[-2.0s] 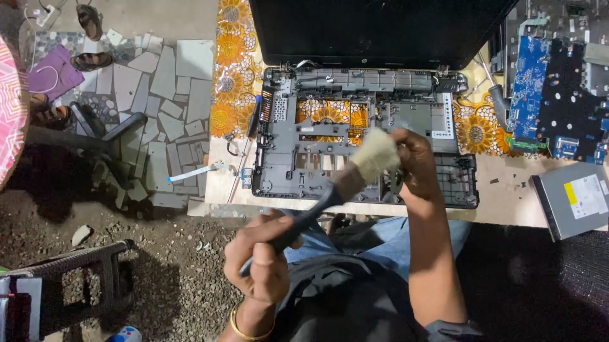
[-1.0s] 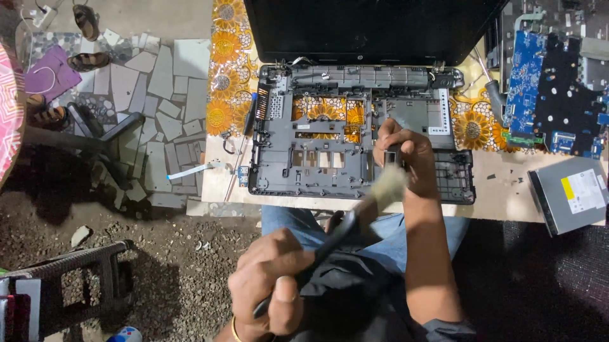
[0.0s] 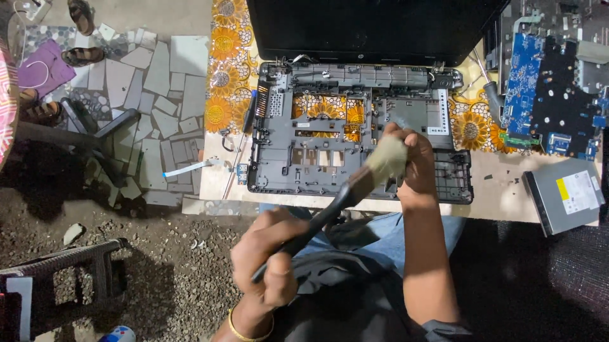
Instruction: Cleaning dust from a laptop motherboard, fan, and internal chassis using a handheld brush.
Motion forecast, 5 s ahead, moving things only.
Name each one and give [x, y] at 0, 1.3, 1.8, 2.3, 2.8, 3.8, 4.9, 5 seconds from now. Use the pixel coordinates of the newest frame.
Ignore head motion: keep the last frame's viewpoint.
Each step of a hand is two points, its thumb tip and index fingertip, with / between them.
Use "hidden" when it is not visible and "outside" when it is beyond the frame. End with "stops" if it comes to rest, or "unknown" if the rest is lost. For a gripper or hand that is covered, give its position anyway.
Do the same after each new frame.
paintbrush with black handle: [343, 198] [358, 169] [358, 199] [350, 179] [354, 200] [362, 210] [331, 178] [314, 179]
laptop cooling fan: [397, 150] [395, 134] [391, 145] [393, 145] [391, 148] [405, 140] [410, 170] [431, 172]
left hand: [281, 260]/[307, 227] [329, 213]/[342, 186] [310, 221]/[335, 210] [319, 212]/[331, 197] [313, 227]/[328, 219] [319, 235]/[340, 223] [287, 214]/[305, 199] [260, 203]/[283, 186]
right hand: [405, 141]/[392, 146] [431, 130]/[373, 102] [432, 132]/[363, 116] [430, 137]/[364, 118] [430, 138]/[366, 120] [447, 136]/[386, 127] [430, 153]/[414, 153] [443, 161]/[445, 157]

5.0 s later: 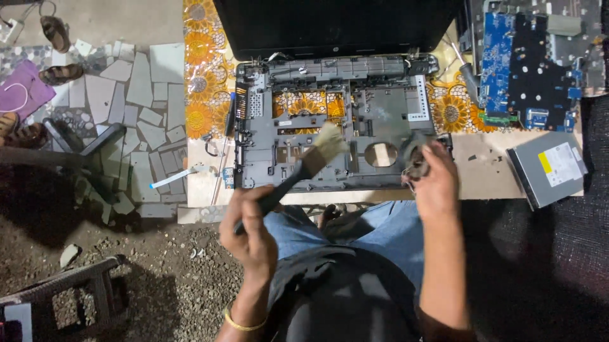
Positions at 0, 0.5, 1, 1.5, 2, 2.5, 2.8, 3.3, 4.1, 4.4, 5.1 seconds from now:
paintbrush with black handle: [297, 176] [262, 162] [274, 163] [271, 167] [277, 165] [273, 169] [277, 165] [269, 164] [273, 170] [253, 173] [248, 152]
laptop cooling fan: [416, 159] [500, 157] [545, 192] [544, 166] stops
blue and black laptop motherboard: [528, 70] [528, 70] [528, 70] [528, 70] [528, 70] [528, 70] [543, 69] [543, 83] [501, 126] [418, 162] [361, 172]
left hand: [244, 205]/[267, 186] [241, 201]/[244, 183] [245, 199]/[250, 184] [241, 201]/[246, 186] [245, 200]/[251, 186] [242, 202]/[247, 188] [246, 199]/[250, 183] [247, 203]/[245, 184] [237, 213]/[241, 189] [204, 219]/[223, 190] [238, 203]/[237, 172]
right hand: [426, 147]/[428, 143] [508, 170]/[531, 159] [549, 205]/[569, 205] [556, 165]/[566, 166] [498, 138]/[496, 136] [497, 105]/[495, 114] [519, 99]/[538, 97] [520, 135]/[542, 126] [478, 203]/[517, 167] [427, 231]/[449, 185] [392, 213]/[404, 186]

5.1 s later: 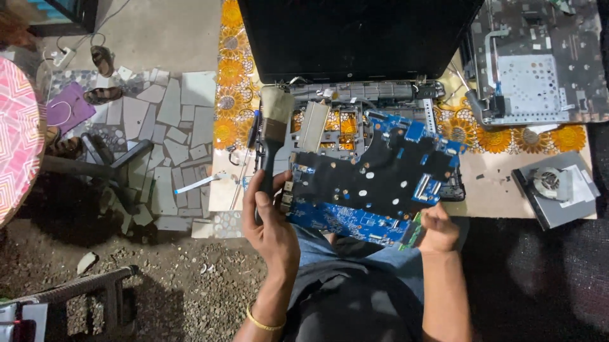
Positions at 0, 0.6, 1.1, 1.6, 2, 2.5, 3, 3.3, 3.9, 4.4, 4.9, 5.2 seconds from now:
paintbrush with black handle: [270, 152] [340, 245] [302, 218] [326, 235] [308, 223] [330, 217] [369, 240] [364, 264] [352, 259] [359, 237] [364, 236] [384, 265]
blue and black laptop motherboard: [371, 179] [377, 182] [403, 175] [411, 157] [417, 151] [396, 144] [377, 145] [374, 150] [374, 150] [377, 148] [374, 150] [382, 150]
left hand: [258, 197]/[259, 170] [315, 276]/[321, 262] [289, 255]/[293, 245] [299, 289]/[302, 268] [308, 262]/[317, 257] [327, 262]/[334, 254] [362, 286]/[363, 286] [354, 292]/[349, 301] [344, 299]/[326, 311] [348, 293]/[352, 290] [351, 284]/[354, 288] [360, 305]/[357, 309]
right hand: [402, 222]/[413, 197] [419, 201]/[425, 184] [440, 195]/[446, 170] [451, 181]/[456, 158] [461, 177]/[455, 152] [450, 165]/[432, 143] [439, 163]/[435, 143] [430, 165]/[423, 148] [429, 166]/[419, 146] [431, 164]/[422, 147] [432, 168]/[421, 161] [442, 170]/[431, 167]

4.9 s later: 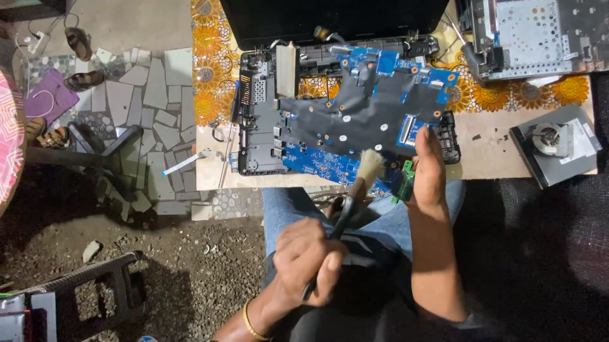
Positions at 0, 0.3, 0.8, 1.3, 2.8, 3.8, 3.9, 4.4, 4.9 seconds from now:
paintbrush with black handle: [347, 207] [370, 235] [365, 212] [367, 201] [357, 135] [328, 130] [375, 148] [321, 136] [318, 174]
blue and black laptop motherboard: [364, 118] [372, 117] [376, 115] [358, 136] [357, 148] [363, 149] stops
left hand: [333, 257]/[339, 261] [345, 277]/[344, 281] [332, 234]/[349, 248] [348, 236]/[333, 250] [347, 185]/[354, 186] [321, 186]/[339, 185] [357, 202]/[365, 206] [316, 196]/[330, 196] [303, 207]/[310, 221]
right hand: [425, 134]/[414, 126] [435, 135]/[424, 133] [441, 132]/[443, 117] [440, 138]/[393, 141] [371, 182]/[386, 153] [381, 181]/[396, 149] [377, 178]/[395, 149] [387, 177]/[404, 150] [384, 176]/[399, 145]

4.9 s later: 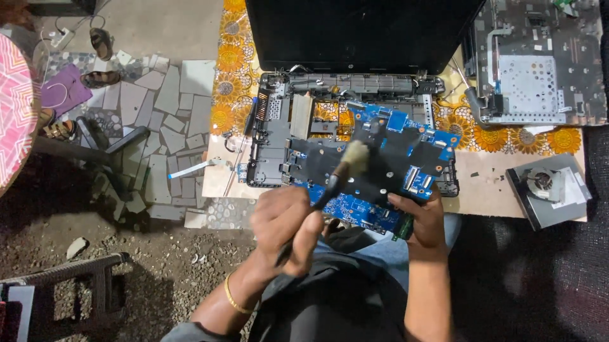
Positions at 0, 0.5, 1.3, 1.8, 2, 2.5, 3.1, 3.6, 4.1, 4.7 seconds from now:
paintbrush with black handle: [331, 188] [339, 205] [305, 155] [300, 153] [296, 183] [287, 144] [352, 214] [363, 192] [365, 189] [362, 187]
blue and black laptop motherboard: [371, 169] [381, 164] [397, 170] [400, 174] [406, 174] [435, 198] [468, 230] [467, 229] [449, 220] [449, 192]
left hand: [315, 217]/[318, 232] [339, 229]/[314, 244] [303, 195]/[301, 199] [288, 205]/[293, 210] [285, 210]/[282, 227] [233, 195]/[262, 154] [299, 187]/[328, 197] [303, 169]/[324, 182] [291, 194]/[306, 189] [351, 203]/[344, 218]
right hand: [387, 199]/[405, 171] [403, 193]/[419, 165] [410, 200]/[432, 174] [409, 198]/[438, 176] [423, 201]/[446, 177] [465, 207]/[453, 186] [457, 215]/[467, 187] [474, 217]/[465, 202] [472, 209]/[460, 200] [489, 217]/[511, 183]

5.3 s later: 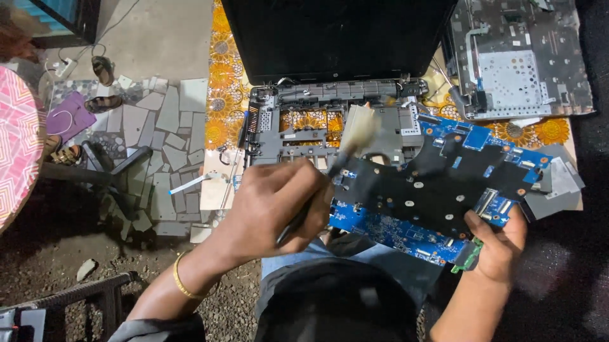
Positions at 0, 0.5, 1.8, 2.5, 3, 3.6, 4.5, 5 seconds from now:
paintbrush with black handle: [333, 171] [318, 145] [332, 170] [329, 186] [320, 176] [293, 182] [309, 182] [338, 191]
blue and black laptop motherboard: [434, 190] [426, 189] [428, 178] [440, 173] [445, 156] [452, 151] [447, 148] [424, 130]
left hand: [319, 192]/[310, 208] [304, 191]/[305, 152] [321, 201]/[332, 202] [309, 212]/[311, 220] [302, 206]/[298, 216] [271, 195]/[271, 207] [298, 206]/[302, 199] [322, 204]/[329, 207]
right hand: [471, 212]/[498, 178] [467, 213]/[495, 179] [464, 204]/[469, 176] [472, 198]/[483, 192] [478, 179]/[498, 158] [485, 179]/[518, 146] [475, 179]/[509, 161] [442, 164]/[475, 149]

